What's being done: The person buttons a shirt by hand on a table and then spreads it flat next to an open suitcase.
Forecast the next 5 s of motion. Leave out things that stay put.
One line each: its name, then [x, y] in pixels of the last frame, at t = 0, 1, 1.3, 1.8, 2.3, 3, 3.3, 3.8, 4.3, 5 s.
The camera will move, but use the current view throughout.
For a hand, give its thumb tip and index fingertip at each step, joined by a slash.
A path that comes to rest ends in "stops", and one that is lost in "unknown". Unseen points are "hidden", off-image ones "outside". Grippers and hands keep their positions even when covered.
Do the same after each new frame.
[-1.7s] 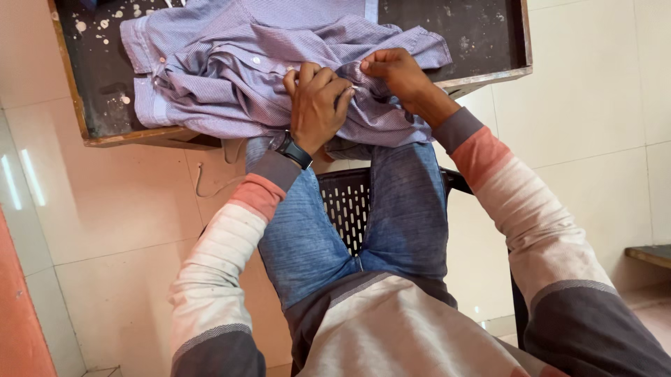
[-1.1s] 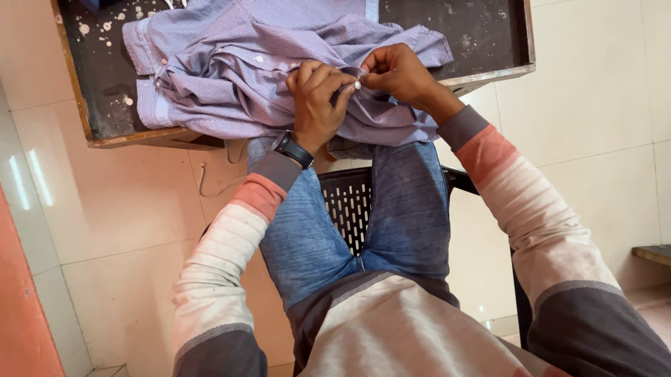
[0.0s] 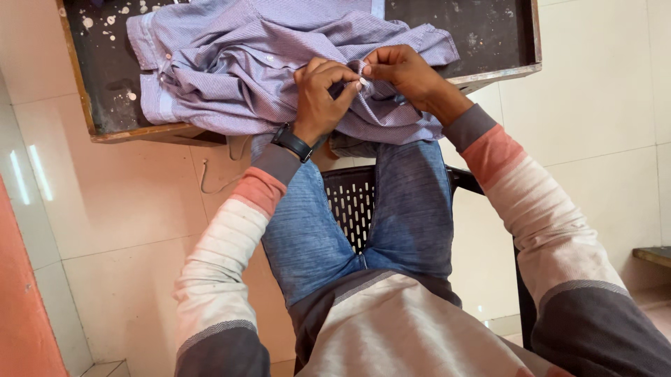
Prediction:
lavender striped button-up shirt: [287, 59] [287, 59] [288, 59] [290, 58] [291, 54] [292, 52] [294, 50] [302, 55] [307, 54] [330, 61]
left hand: [360, 83]/[356, 83] [356, 84]/[351, 84] [356, 83]/[349, 83] [357, 81]/[349, 84] [355, 80]/[341, 55] [355, 81]/[349, 80] [355, 83]/[354, 68] [350, 82]/[353, 74] [360, 115]/[361, 102] [319, 76]/[301, 50]
right hand: [365, 68]/[362, 73] [368, 73]/[363, 72] [370, 72]/[364, 69] [367, 83]/[364, 70] [361, 76]/[362, 71] [363, 74]/[365, 74] [361, 74]/[368, 76] [363, 90]/[361, 81] [396, 77]/[414, 23] [454, 46]/[467, 42]

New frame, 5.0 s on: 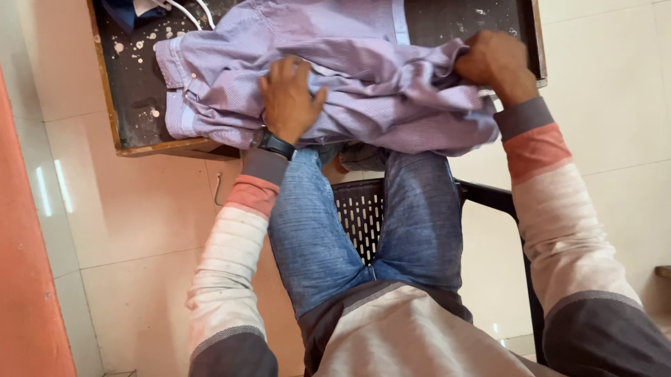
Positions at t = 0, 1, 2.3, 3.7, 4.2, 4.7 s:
lavender striped button-up shirt: [335, 75] [334, 74] [357, 72] [357, 86] stops
left hand: [325, 89]/[308, 65] [282, 80]/[264, 70] [289, 112]/[285, 107] [342, 95]/[338, 93] [343, 101]/[341, 101] [330, 90]/[321, 36]
right hand: [454, 59]/[467, 54] [431, 58]/[436, 59] [417, 49]/[420, 19] [398, 64]/[418, 47] [363, 90]/[372, 97] [391, 48]/[375, 49]

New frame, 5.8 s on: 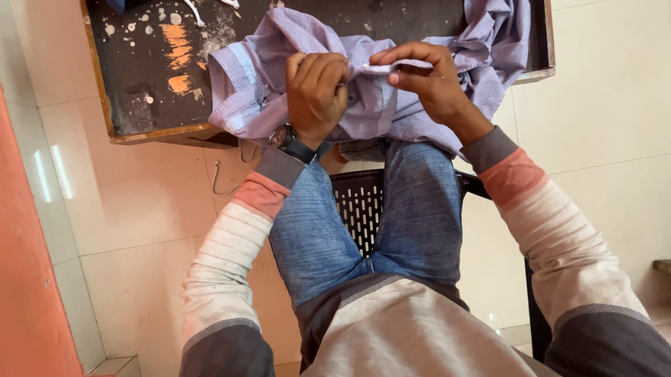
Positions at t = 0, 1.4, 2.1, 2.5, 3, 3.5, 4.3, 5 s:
lavender striped button-up shirt: [369, 89] [368, 91] [366, 96] stops
left hand: [345, 73]/[344, 71] [360, 77]/[360, 76] [362, 77]/[365, 78] [359, 81]/[361, 74] [361, 81]/[364, 82] [360, 84]/[358, 88] [363, 86]/[362, 86] [368, 86]/[365, 84]
right hand: [393, 78]/[388, 65] [374, 78]/[374, 73] [372, 82]/[372, 79] [369, 83]/[372, 75] [371, 83]/[373, 75] [368, 88]/[367, 83] [374, 82]/[371, 82] [377, 75]/[374, 85]

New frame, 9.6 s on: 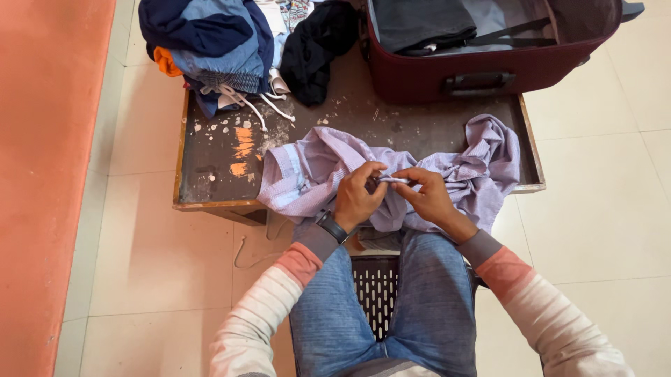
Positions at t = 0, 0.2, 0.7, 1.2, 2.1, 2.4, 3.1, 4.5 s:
lavender striped button-up shirt: [390, 191] [391, 191] [391, 190] [396, 184] [397, 182] [391, 179] [391, 181] [391, 175]
right hand: [393, 186]/[392, 178] [394, 186]/[394, 180] [394, 187]/[393, 178] [478, 139]/[542, 120] [418, 170]/[424, 186] [398, 191]/[405, 159] [399, 185]/[396, 173] [392, 207]/[396, 194]

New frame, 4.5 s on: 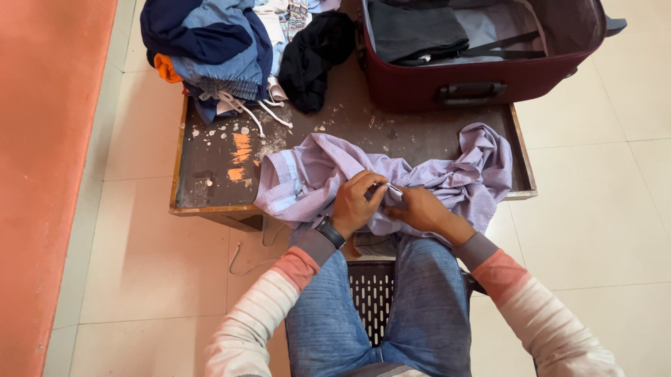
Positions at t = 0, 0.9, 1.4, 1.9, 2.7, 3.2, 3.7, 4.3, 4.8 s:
lavender striped button-up shirt: [388, 180] [383, 173] [378, 166] [384, 168] stops
left hand: [384, 187]/[384, 180] [346, 193]/[333, 170] [301, 145]/[301, 139] [349, 168]/[336, 174] [311, 149]/[310, 145] [382, 194]/[383, 178] [384, 189]/[381, 180] [361, 173]/[367, 162] [360, 170]/[359, 160]
right hand: [389, 211]/[392, 199] [416, 177]/[429, 155] [442, 152]/[449, 147] [388, 218]/[393, 209] [392, 199]/[391, 193] [394, 191]/[393, 179] [389, 189]/[389, 181] [393, 182]/[395, 180] [399, 186]/[401, 177]

